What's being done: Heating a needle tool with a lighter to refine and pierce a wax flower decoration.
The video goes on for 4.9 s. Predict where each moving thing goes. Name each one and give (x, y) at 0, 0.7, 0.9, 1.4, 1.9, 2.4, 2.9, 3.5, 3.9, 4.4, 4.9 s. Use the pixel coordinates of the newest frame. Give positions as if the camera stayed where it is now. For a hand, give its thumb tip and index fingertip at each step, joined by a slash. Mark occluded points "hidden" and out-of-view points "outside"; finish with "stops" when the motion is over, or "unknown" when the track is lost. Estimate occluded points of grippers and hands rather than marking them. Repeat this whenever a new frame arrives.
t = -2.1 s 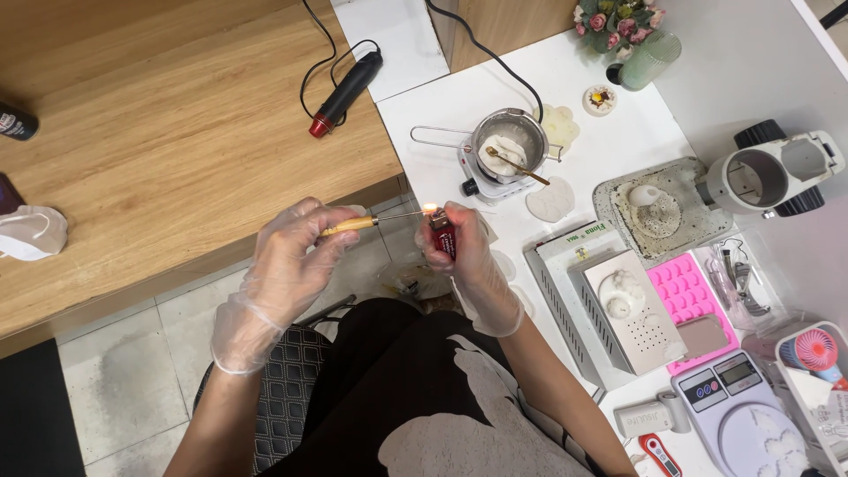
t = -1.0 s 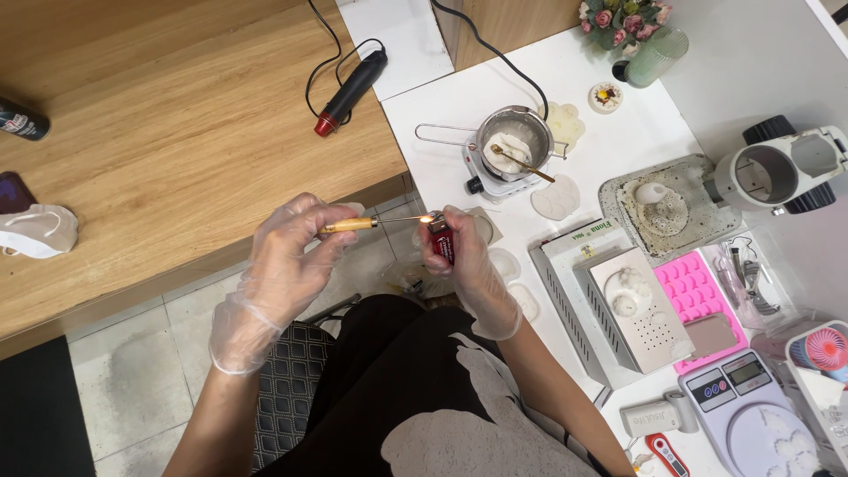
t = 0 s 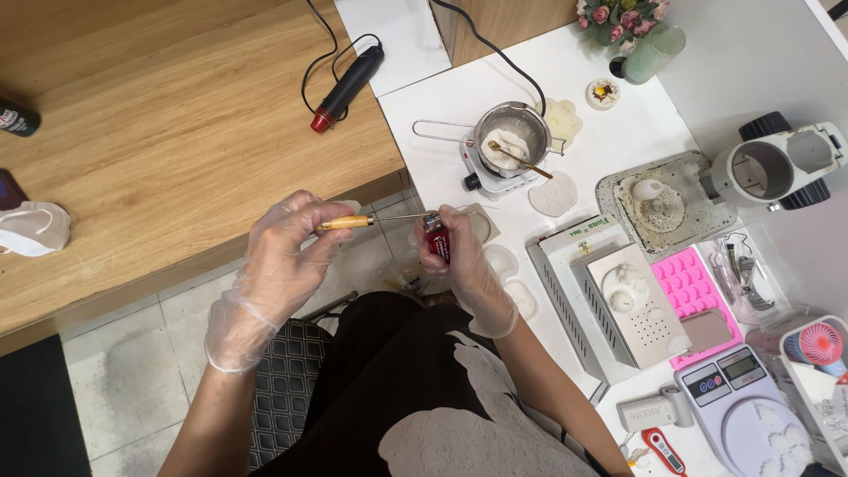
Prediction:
wooden-handled needle tool: (359, 221) (360, 224) (361, 225) (364, 224) (369, 226) (375, 213) (536, 250) (650, 372) (737, 427) (758, 431) (766, 424)
red lighter: (437, 237) (439, 238) (440, 239) (438, 240) (436, 241) (438, 258) (538, 374) (546, 375) stops
left hand: (352, 233)/(355, 209) (355, 235)/(358, 212) (356, 236)/(358, 212) (361, 236)/(363, 212) (363, 238)/(366, 213) (369, 224)/(376, 205) (523, 266)/(533, 276) (609, 409)/(625, 366) (630, 303)/(652, 288) (629, 287)/(635, 288) (653, 298)/(670, 301)
right hand: (447, 207)/(423, 242) (449, 206)/(425, 244) (449, 206)/(424, 242) (447, 212)/(421, 245) (447, 211)/(420, 242) (454, 235)/(429, 253) (529, 384)/(557, 371) (608, 375)/(651, 354) (723, 413)/(734, 398) (758, 426)/(758, 409) (773, 427)/(764, 405)

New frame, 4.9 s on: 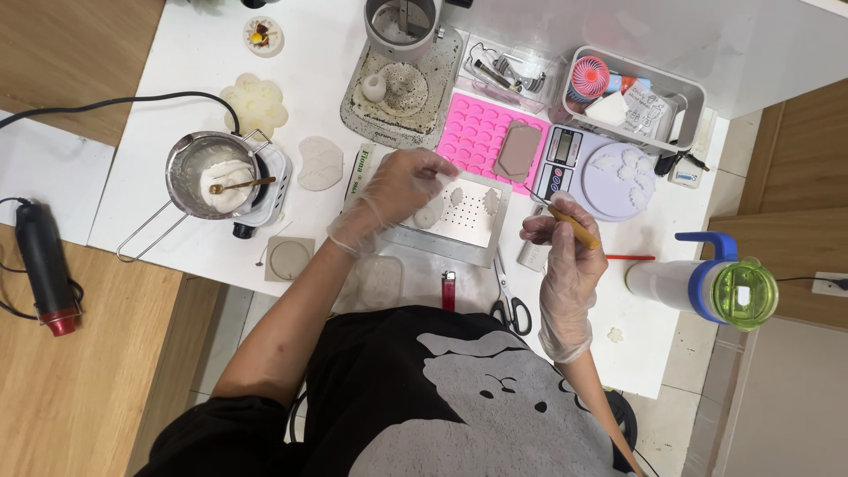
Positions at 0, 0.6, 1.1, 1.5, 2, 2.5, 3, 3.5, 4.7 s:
wooden-handled needle tool: (563, 217) (561, 218) (560, 218) (578, 213) outside outside outside outside outside
small white wax flower: hidden hidden (408, 191) (412, 163) (515, 185) (595, 226) (621, 241) (618, 245) (585, 111)
left hand: (441, 184)/(453, 173) (419, 205)/(448, 193) (413, 203)/(415, 175) (431, 178)/(428, 140) (517, 212)/(555, 125) (572, 242)/(626, 160) (568, 269)/(633, 176) (575, 271)/(644, 172) (514, 121)/(558, 36)
right hand: (564, 221)/(556, 200) (564, 222)/(555, 201) (567, 225)/(556, 203) (604, 221)/(586, 198) outside unknown

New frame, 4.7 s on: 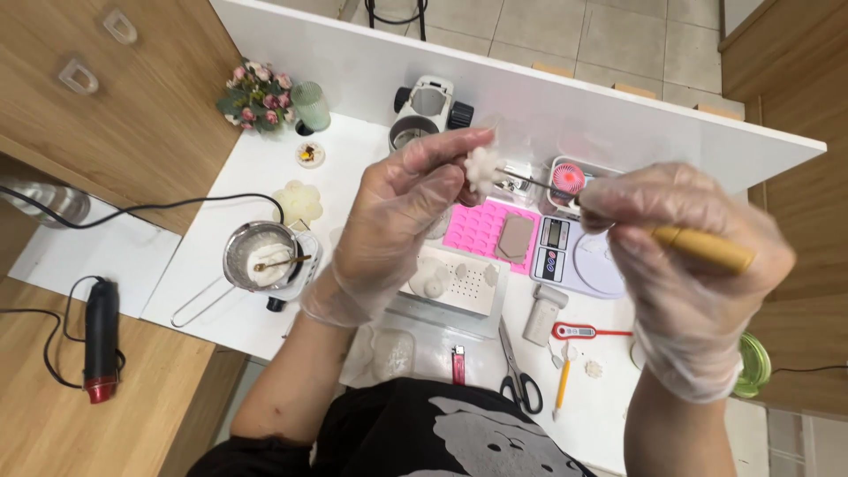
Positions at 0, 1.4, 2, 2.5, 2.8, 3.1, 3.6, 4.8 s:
wooden-handled needle tool: (636, 227) (598, 254) (599, 249) (588, 245) (572, 246) (581, 220) (602, 228) (560, 240)
left hand: (460, 184)/(484, 143) (462, 165)/(473, 135) (464, 168)/(489, 139) (463, 167)/(489, 142) (458, 166)/(484, 143) (465, 175)/(488, 154) (438, 162)/(474, 155) (454, 175)/(476, 170)
right hand: (615, 231)/(625, 204) (564, 230)/(584, 212) (579, 233)/(592, 217) (554, 233)/(577, 206) (538, 234)/(557, 212) (557, 218)/(573, 196) (594, 223)/(595, 207) (532, 223)/(543, 211)

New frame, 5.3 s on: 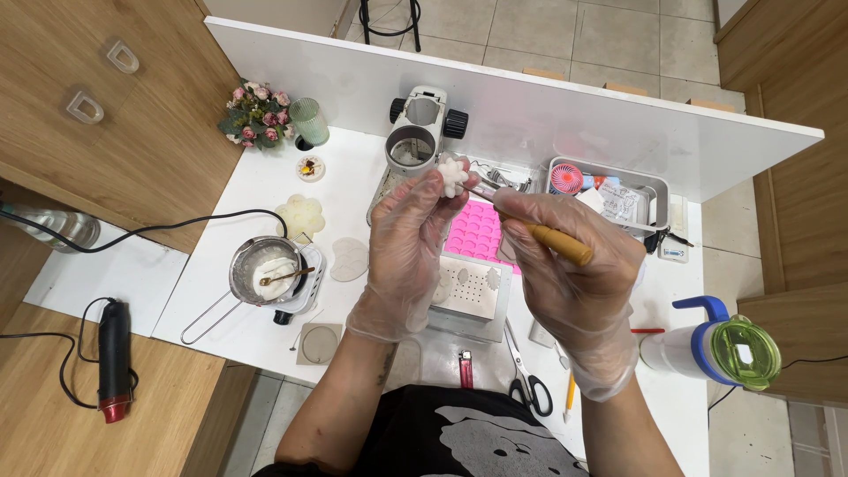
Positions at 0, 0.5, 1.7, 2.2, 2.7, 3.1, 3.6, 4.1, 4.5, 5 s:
wooden-handled needle tool: (529, 227) (535, 207) (550, 272) (407, 331) (309, 312) (285, 300) (292, 297) (292, 301) (238, 338) outside
red lighter: (465, 370) (465, 370) (465, 370) (449, 363) (441, 360) (354, 312) (362, 297) (350, 300) (302, 319) (210, 431)
small white wax flower: (452, 176) (444, 168) hidden (394, 260) stops
left hand: (431, 181)/(449, 170) (427, 178)/(434, 157) (415, 254)/(412, 248) (405, 312)/(419, 306) (315, 322)/(314, 305) (293, 308)/(284, 287) (301, 307)/(290, 288) (299, 310)/(288, 289) (252, 349)/(233, 322) outside
right hand: (503, 218)/(513, 195) (527, 218)/(533, 198) (570, 280)/(571, 272) (422, 346)/(416, 333) (442, 371)/(452, 361) (397, 283)/(380, 313) (391, 256)/(387, 300) (381, 261)/(380, 309) (339, 275)/(340, 327) (230, 377)/(256, 416)

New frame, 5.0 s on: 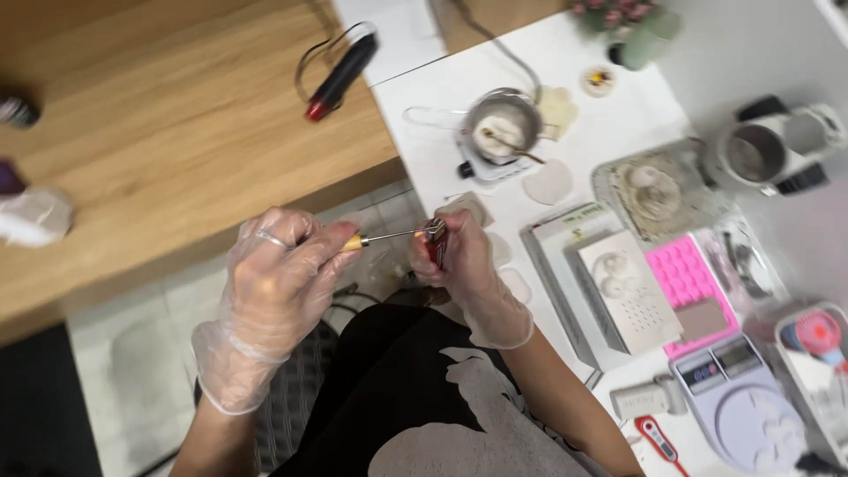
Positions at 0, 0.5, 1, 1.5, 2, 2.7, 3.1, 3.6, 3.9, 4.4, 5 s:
wooden-handled needle tool: (352, 242) (331, 271) (342, 259) (344, 261) (343, 262) (343, 259) (347, 260) (365, 255) (430, 231) (586, 291) (692, 368)
red lighter: (437, 242) (421, 252) (428, 249) (431, 246) (431, 247) (431, 250) (429, 249) (440, 253) (512, 318) (548, 367) (548, 367)
left hand: (361, 254)/(357, 223) (339, 281)/(328, 250) (349, 270)/(341, 240) (351, 270)/(342, 243) (351, 269)/(341, 242) (353, 268)/(341, 244) (355, 269)/(343, 246) (376, 263)/(368, 239) (423, 240)/(435, 241) (588, 281)/(571, 267) (629, 301)/(632, 248)
right hand: (449, 211)/(435, 257) (426, 220)/(419, 266) (435, 214)/(424, 261) (439, 213)/(428, 258) (437, 215)/(428, 260) (438, 212)/(427, 263) (435, 213)/(427, 261) (454, 216)/(433, 264) (510, 321)/(509, 320) (571, 352)/(593, 332) (653, 358)/(698, 345)

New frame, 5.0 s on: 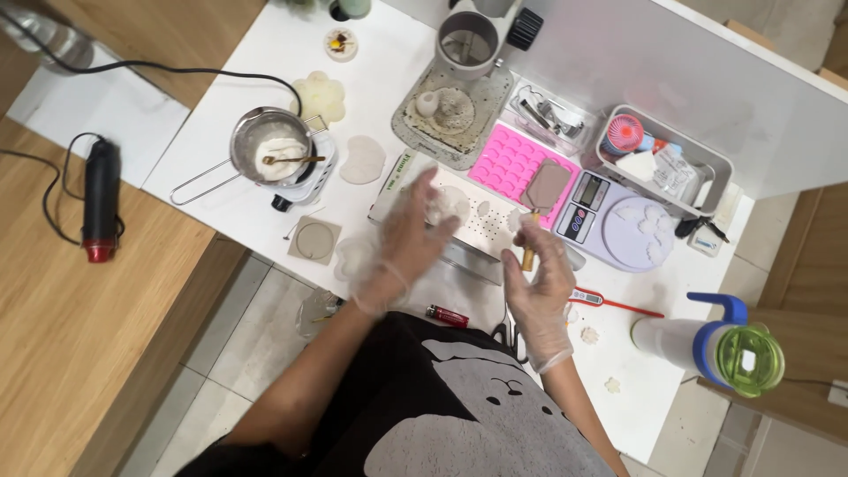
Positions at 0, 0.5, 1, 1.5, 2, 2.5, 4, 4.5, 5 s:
wooden-handled needle tool: (530, 242) (570, 233) (564, 200) (567, 200) (578, 201) (573, 199) (593, 191) (605, 190) (701, 224)
small white wax flower: (439, 196) (444, 194) (471, 163) (480, 173) (483, 176) (493, 178) (522, 190) (522, 192) (472, 153)
left hand: (461, 221)/(436, 173) (444, 204)/(453, 177) (486, 181)/(489, 138) (491, 189)/(506, 144) (490, 193)/(507, 148) (498, 190)/(516, 143) (528, 218)/(529, 153) (523, 219)/(521, 160) (436, 142)/(491, 127)
right hand: (503, 254)/(520, 223) (559, 236)/(564, 219) (587, 211)/(576, 198) (586, 210)/(578, 197) (597, 208)/(589, 197) (591, 204)/(585, 194) (637, 190)/(599, 176) (656, 191)/(611, 182) (777, 243)/(720, 229)

